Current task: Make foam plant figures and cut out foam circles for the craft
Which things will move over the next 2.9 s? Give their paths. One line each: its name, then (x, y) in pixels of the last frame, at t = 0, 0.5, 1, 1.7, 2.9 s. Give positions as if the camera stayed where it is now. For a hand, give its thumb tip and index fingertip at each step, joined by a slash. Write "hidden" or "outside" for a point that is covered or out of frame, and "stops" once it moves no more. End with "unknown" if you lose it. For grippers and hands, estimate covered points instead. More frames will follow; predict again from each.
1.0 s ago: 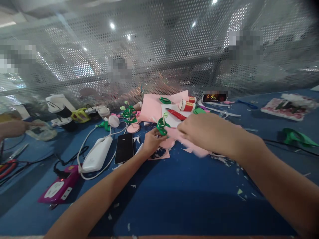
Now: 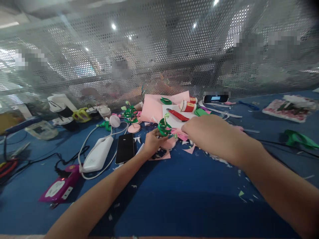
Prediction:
pink foam sheet: (185, 137) (186, 174) (178, 137) (187, 194) (182, 183)
right hand: (191, 146)/(193, 152) (184, 160)/(189, 165) (186, 147)/(191, 152) (183, 162)/(189, 166) (181, 163)/(187, 166)

